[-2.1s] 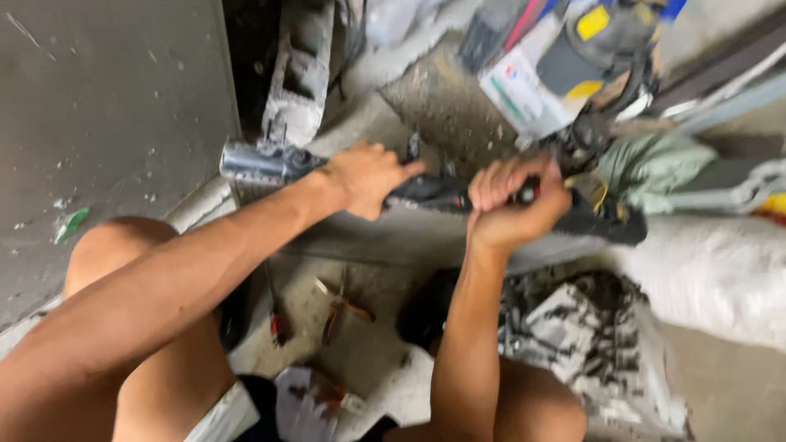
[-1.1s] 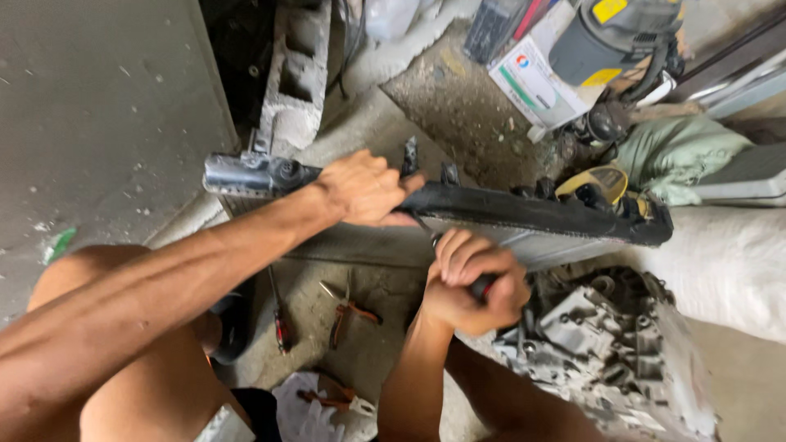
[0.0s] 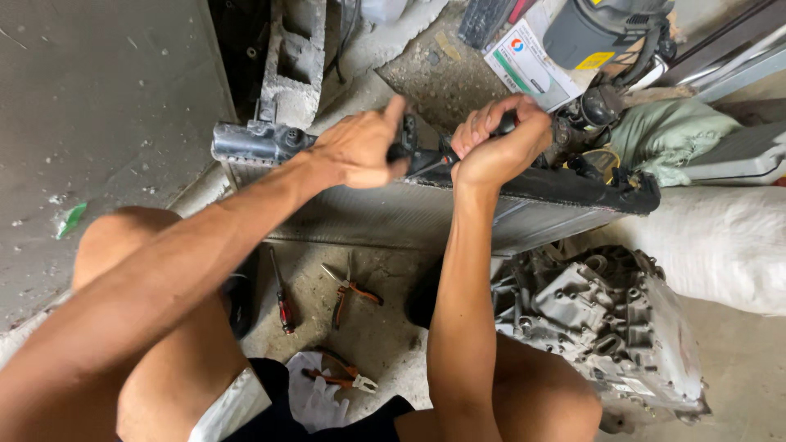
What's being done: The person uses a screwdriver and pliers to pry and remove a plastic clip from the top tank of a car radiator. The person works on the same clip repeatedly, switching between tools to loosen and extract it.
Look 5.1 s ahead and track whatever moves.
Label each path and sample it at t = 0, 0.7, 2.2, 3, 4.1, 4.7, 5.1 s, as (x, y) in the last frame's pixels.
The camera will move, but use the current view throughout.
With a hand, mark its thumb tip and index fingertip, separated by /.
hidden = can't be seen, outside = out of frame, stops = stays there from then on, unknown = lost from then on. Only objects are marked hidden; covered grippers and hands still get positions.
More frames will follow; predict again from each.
large screwdriver with red and black handle: (459, 151) (457, 127) (457, 139) (467, 130) (457, 138) (455, 124) (454, 118)
left hand: (399, 157)/(392, 112) (394, 129)/(368, 142) (425, 182)/(394, 146) (421, 146)/(393, 148) (429, 174)/(394, 147) (427, 166)/(387, 148) (424, 163)/(390, 142)
right hand: (538, 99)/(502, 123) (528, 41)/(498, 69) (522, 84)/(487, 111) (524, 41)/(501, 71) (532, 61)/(499, 88) (526, 25)/(494, 64) (535, 12)/(490, 55)

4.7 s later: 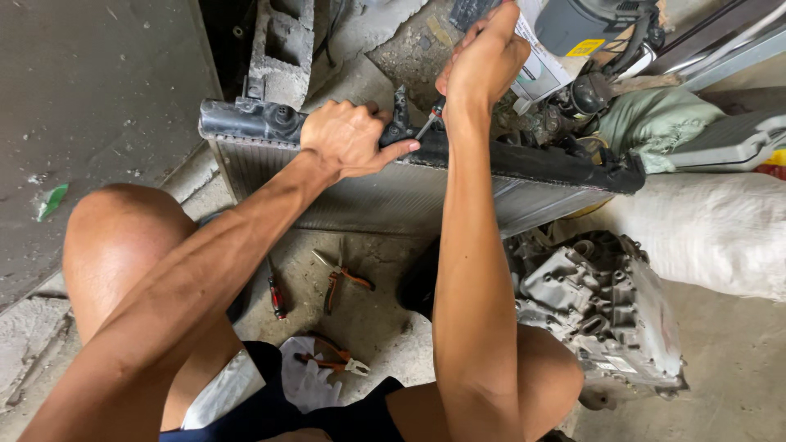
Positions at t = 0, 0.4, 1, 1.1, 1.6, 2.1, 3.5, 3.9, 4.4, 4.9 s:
large screwdriver with red and black handle: (442, 104) (440, 98) (478, 110) (476, 123) (463, 161) (454, 181) (463, 163) (449, 178) (441, 200) (421, 225)
left hand: (414, 147)/(375, 130) (412, 144)/(378, 124) (411, 138)/(373, 136) (407, 129)/(374, 128) (416, 140)/(365, 137) (409, 184)/(363, 152) (417, 139)/(371, 148) (411, 139)/(371, 142) (422, 132)/(374, 120) (434, 128)/(383, 117)
right hand: (510, 4)/(479, 43) outside/(476, 34) (546, 17)/(514, 56) (557, 40)/(524, 69) (538, 134)/(500, 155) (538, 209)/(486, 202) (562, 145)/(510, 153) (523, 192)/(481, 193) (487, 221)/(460, 201) (423, 245)/(430, 220)

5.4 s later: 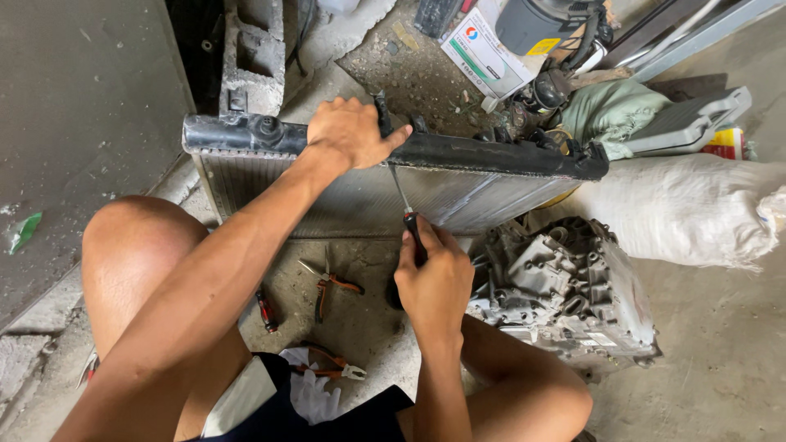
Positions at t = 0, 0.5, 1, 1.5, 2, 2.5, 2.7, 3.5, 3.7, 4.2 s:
large screwdriver with red and black handle: (411, 221) (422, 200) (435, 161) (449, 171) (461, 182) (501, 181) (500, 123) (429, 177) (420, 185) (406, 190)
left hand: (411, 131)/(363, 126) (410, 136)/(367, 131) (404, 130)/(367, 132) (397, 125)/(363, 138) (388, 131)/(355, 133) (388, 135)/(365, 127) (385, 136)/(370, 130) (368, 179)/(360, 138) (378, 180)/(359, 134) (375, 179)/(354, 137)
right hand: (409, 233)/(415, 214) (423, 205)/(425, 192) (443, 154)/(442, 154) (455, 174)/(456, 168) (484, 199)/(474, 178) (549, 106)/(537, 119) (580, 26)/(544, 55) (509, 192)/(449, 184) (485, 211)/(444, 196) (451, 222)/(421, 233)

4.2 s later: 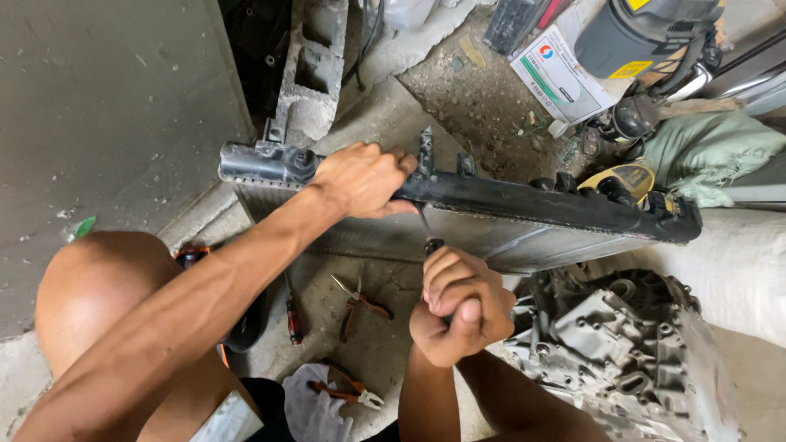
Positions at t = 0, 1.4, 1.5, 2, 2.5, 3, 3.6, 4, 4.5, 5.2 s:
large screwdriver with red and black handle: (435, 252) (444, 218) (447, 201) (455, 166) (452, 167) (453, 151) (459, 180) (456, 210) (469, 164) (478, 145)
left hand: (413, 215)/(396, 168) (424, 214)/(400, 165) (429, 215)/(401, 170) (434, 203)/(402, 170) (410, 148)/(388, 157) (405, 153)/(387, 163) (409, 162)/(388, 172) stops
right hand: (482, 303)/(447, 302) (507, 206)/(476, 227) (505, 164)/(477, 191) (524, 88)/(497, 120) (521, 95)/(491, 123) (515, 62)/(482, 97) (528, 108)/(500, 146) (526, 170)/(493, 196) (549, 86)/(519, 116) (530, 44)/(507, 84)

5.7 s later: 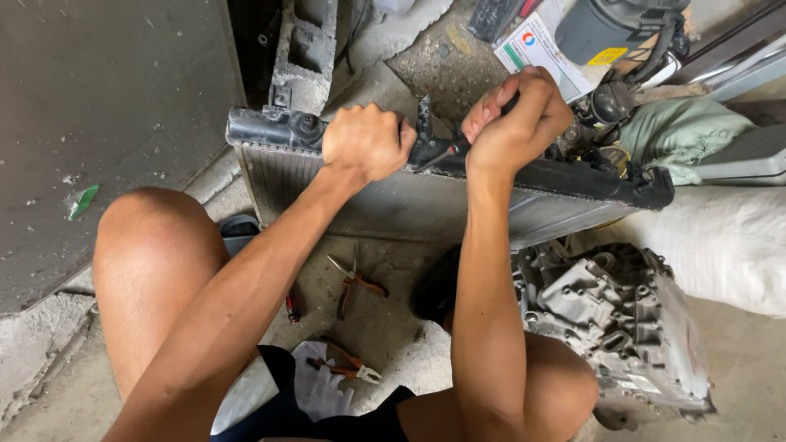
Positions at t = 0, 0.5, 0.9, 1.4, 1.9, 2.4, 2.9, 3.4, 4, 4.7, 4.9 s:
large screwdriver with red and black handle: (464, 142) (463, 138) (458, 128) (446, 121) (498, 156) (477, 164) (462, 203) (462, 197) (473, 147) (501, 158) (487, 162)
left hand: (408, 127)/(384, 137) (408, 126)/(386, 138) (409, 126)/(390, 136) (407, 143)/(383, 156) (406, 131)/(386, 141) (405, 125)/(386, 135) (435, 136)/(392, 127) (430, 197)/(429, 135) (428, 177)/(423, 141) (431, 153)/(434, 143) (427, 147)/(434, 136)
right hand: (537, 71)/(509, 104) (532, 73)/(504, 100) (531, 41)/(504, 71) outside/(481, 36) (591, 91)/(556, 120) (545, 133)/(505, 153) (519, 237)/(474, 243) (511, 259)/(467, 256) (538, 118)/(499, 145) (599, 113)/(554, 135) (573, 136)/(528, 152)

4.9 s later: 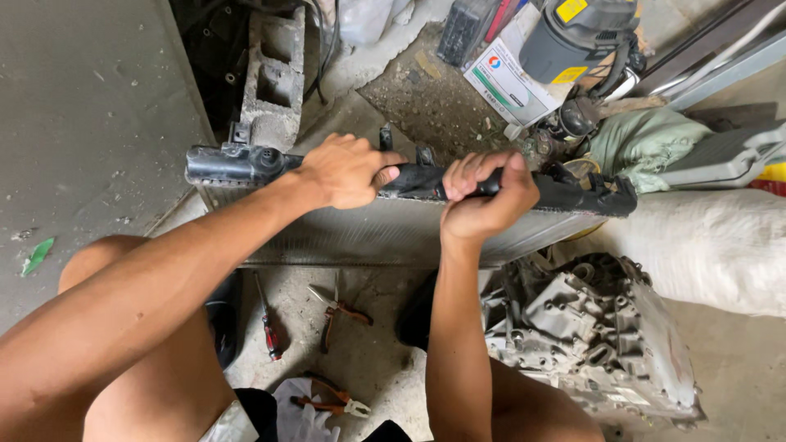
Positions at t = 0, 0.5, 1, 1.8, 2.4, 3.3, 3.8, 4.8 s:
large screwdriver with red and black handle: (447, 189) (461, 213) (422, 256) (452, 202) (441, 163) (444, 204) (443, 223) (449, 217)
left hand: (393, 175)/(400, 164) (396, 170)/(396, 125) (396, 166)/(401, 147) (404, 172)/(404, 152) (400, 182)/(399, 167) stops
right hand: (525, 160)/(485, 177) (536, 212)/(503, 208) (423, 275)/(431, 254) (474, 173)/(483, 187) (497, 87)/(477, 130) (519, 197)/(481, 210) (519, 247)/(480, 250) (538, 233)/(491, 237)

